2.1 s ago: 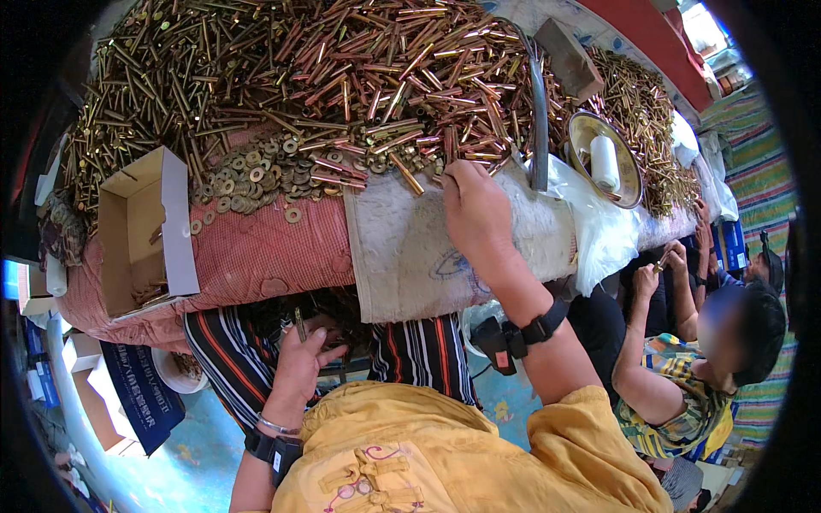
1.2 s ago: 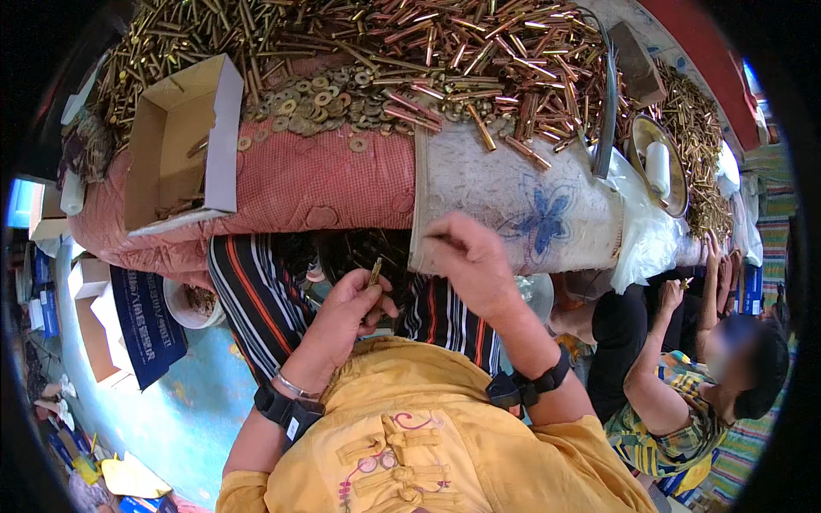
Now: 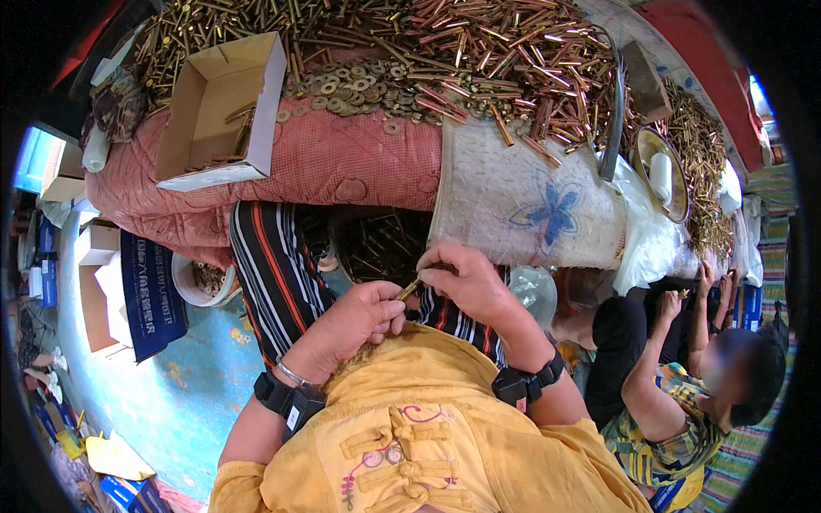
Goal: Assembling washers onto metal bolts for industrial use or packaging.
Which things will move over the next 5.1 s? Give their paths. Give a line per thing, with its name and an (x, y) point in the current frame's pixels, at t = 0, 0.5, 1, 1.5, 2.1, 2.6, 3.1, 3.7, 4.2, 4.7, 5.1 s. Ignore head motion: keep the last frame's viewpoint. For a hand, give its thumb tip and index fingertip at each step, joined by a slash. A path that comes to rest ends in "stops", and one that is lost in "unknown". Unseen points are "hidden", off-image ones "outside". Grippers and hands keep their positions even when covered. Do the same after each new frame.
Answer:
brass sleeved anchor bolt: (408, 290) (400, 291) (394, 287) (392, 286) (394, 281) hidden hidden hidden hidden hidden hidden
handful of brass bolts: hidden hidden hidden hidden hidden (235, 116) (235, 116) (266, 107) stops
left hand: (403, 302)/(415, 303) (396, 304)/(405, 306) (394, 297)/(400, 299) (391, 295)/(397, 296) (389, 290)/(396, 291) (384, 261)/(384, 245) (254, 165)/(266, 150) (250, 134)/(247, 112) (255, 130)/(252, 110) (250, 127)/(249, 113) (250, 123)/(252, 113)
right hand: (425, 273)/(423, 267) (411, 270)/(417, 277) (404, 264)/(409, 269) (401, 266)/(404, 268) (399, 261)/(409, 260) (472, 170)/(472, 156) (459, 121)/(458, 107) stops

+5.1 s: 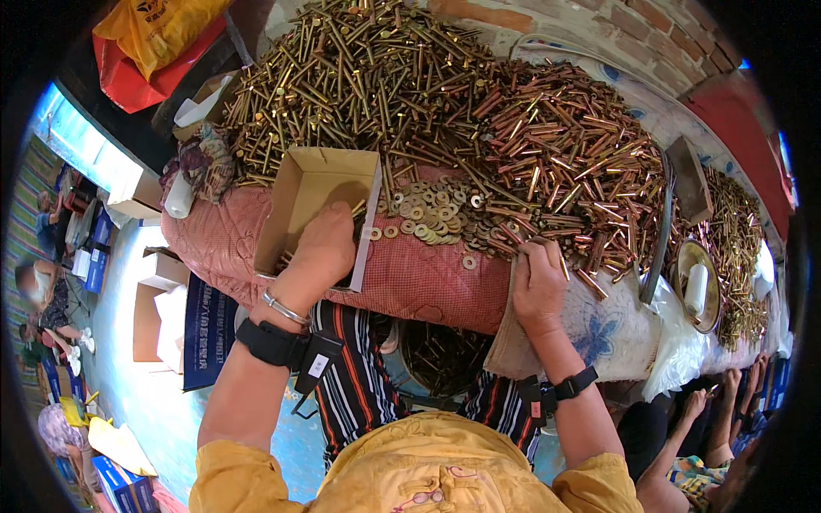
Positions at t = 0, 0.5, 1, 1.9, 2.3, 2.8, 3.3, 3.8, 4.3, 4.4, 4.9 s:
handful of brass bolts: (357, 212) (328, 173) (418, 245) (426, 256) stops
second handful of brass bolts: hidden (308, 268) (308, 268) (308, 268) (322, 277) (330, 274) (336, 258) (330, 241) (333, 246) (336, 244) (338, 240)
left hand: (340, 227)/(342, 217) (344, 167)/(328, 153) (407, 228)/(400, 214) (394, 207)/(396, 188) (303, 242)/(307, 231) (307, 250)/(311, 239) (312, 266)/(318, 235) (304, 247)/(309, 206) (308, 250)/(321, 223) (311, 244)/(322, 226) (323, 253)/(319, 234)

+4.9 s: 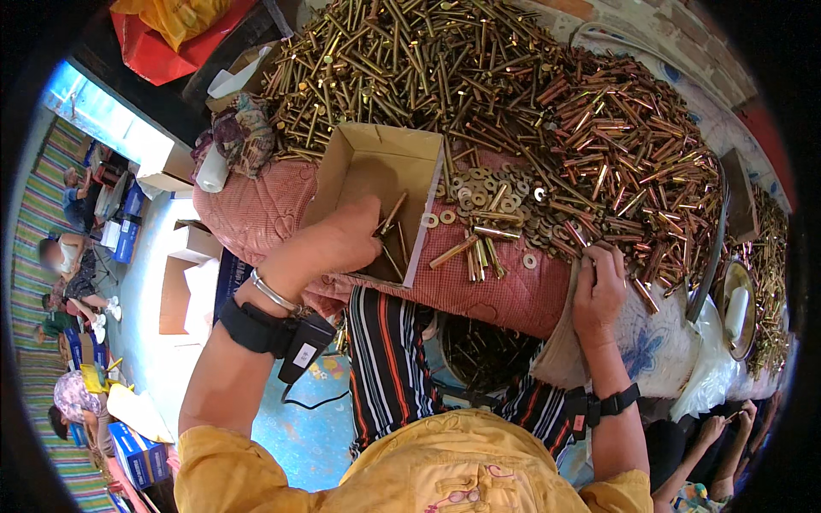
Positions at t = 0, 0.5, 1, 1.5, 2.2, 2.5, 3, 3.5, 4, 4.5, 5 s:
second handful of brass bolts: (390, 224) (411, 219) (408, 216) (465, 172) (472, 216) (474, 238) hidden hidden hidden hidden hidden
copper-sleeved bolt: (453, 251) (453, 251) (453, 251) (455, 261) (460, 278) (462, 287) hidden hidden hidden hidden hidden
left hand: (373, 237)/(368, 216) (392, 233)/(385, 211) (385, 229)/(383, 208) (448, 199)/(440, 172) (467, 227)/(474, 186) (416, 310)/(426, 278) (356, 361)/(355, 358) (391, 386)/(391, 381) (420, 373)/(423, 365) (441, 381)/(439, 370) (422, 379)/(420, 370)
right hand: (590, 260)/(591, 250) (589, 259)/(591, 249) (589, 259)/(588, 249) (589, 260)/(589, 249) (588, 258)/(590, 246) (591, 256)/(591, 244) (608, 253)/(608, 241) (631, 255)/(638, 237) unknown

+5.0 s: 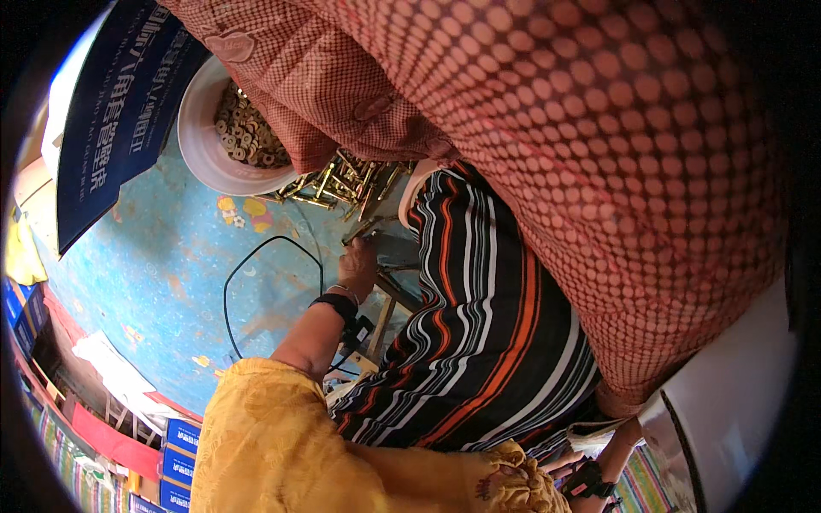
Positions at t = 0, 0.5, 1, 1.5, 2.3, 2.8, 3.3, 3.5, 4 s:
few brass sleeved bolts: (359, 231) (354, 227) (354, 227) (354, 227) (350, 229) (352, 227) (344, 237) (338, 244) (671, 252)
left hand: (368, 262)/(369, 248) (363, 246)/(361, 238) (365, 250)/(361, 238) (369, 252)/(366, 240) (383, 222)/(385, 217) (358, 238)/(350, 236) (345, 224)/(342, 228) (336, 228)/(347, 226) (733, 429)/(727, 340)

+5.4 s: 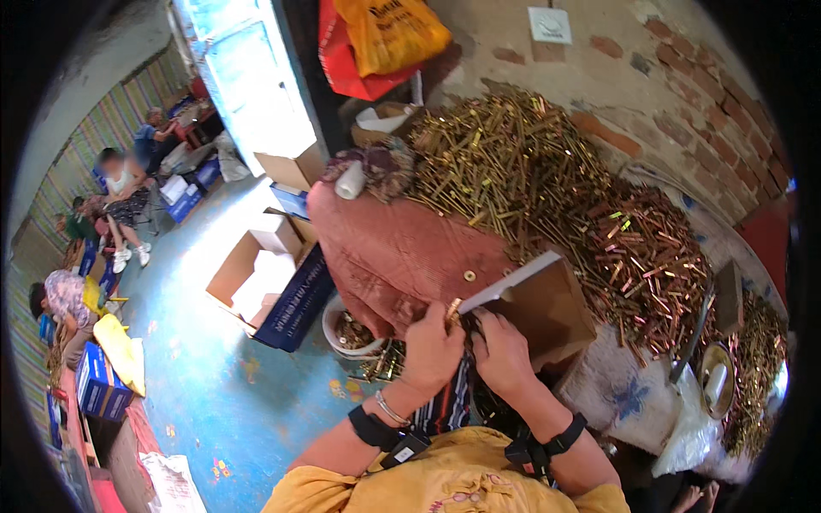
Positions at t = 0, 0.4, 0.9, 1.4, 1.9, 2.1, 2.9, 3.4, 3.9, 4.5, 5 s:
white cardboard box: (536, 310) (525, 313) (512, 320) (486, 327) (438, 316) (386, 290) hidden hidden hidden hidden hidden
few brass sleeved bolts: (453, 312) (454, 309) (449, 307) (442, 318) (385, 311) (321, 306) (368, 317) (492, 314) (516, 301) (490, 249) (494, 262)
long brass bolt: hidden hidden hidden hidden (453, 341) (474, 336) (497, 355) (559, 323) (557, 318) (550, 328) (573, 326)
left hand: (454, 319)/(445, 314) (450, 320)/(441, 315) (440, 319)/(430, 315) (425, 331)/(417, 324) (375, 322)/(367, 320) (319, 315)/(317, 313) (375, 310)/(383, 311) (503, 317)/(505, 322) (529, 308)/(535, 310) (493, 253)/(489, 241) (489, 245)/(489, 235)
right hand: (478, 336)/(478, 310) (473, 336)/(468, 317) (486, 353)/(476, 338) (468, 368)/(462, 359) (465, 348)/(462, 341) (483, 339)/(480, 332) (502, 355)/(505, 350) (562, 318)/(568, 317) (555, 320)/(561, 316) (553, 324)/(558, 322) (577, 318)/(578, 320)

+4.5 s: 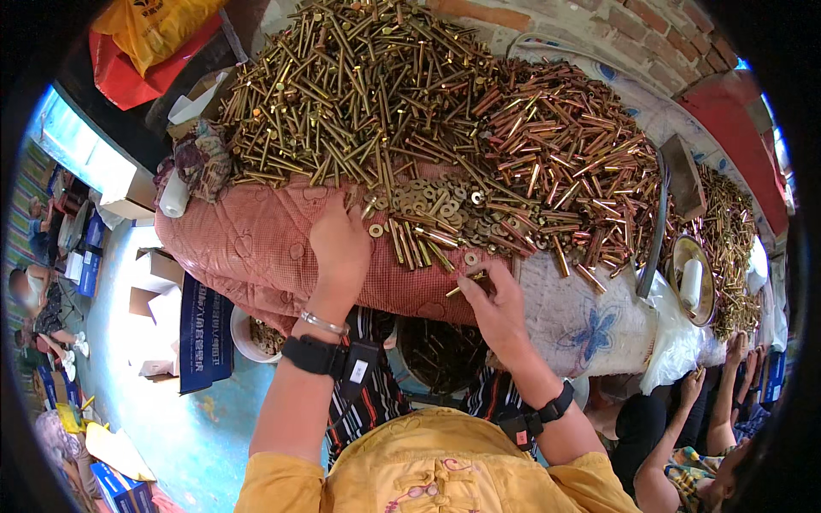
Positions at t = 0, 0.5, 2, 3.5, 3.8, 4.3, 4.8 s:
few brass sleeved bolts: (357, 201) (369, 214) (361, 213) stops
long brass bolt: (462, 286) (493, 274) (477, 262) (477, 289) (473, 295) (465, 296) (457, 301)
flat metal washer: (471, 259) (471, 259) (418, 273) (454, 316) hidden hidden hidden
left hand: (357, 209)/(348, 195) (348, 202)/(346, 188) (428, 283)/(434, 280) (454, 316)/(454, 314) (457, 304)/(460, 307) (459, 300)/(460, 306) (454, 304)/(454, 312)
right hand: (464, 279)/(471, 274) (496, 263)/(499, 263) (477, 262)/(483, 252) (491, 261)/(487, 261) (472, 279)/(465, 274) (475, 289)/(473, 282) (562, 239)/(562, 230)

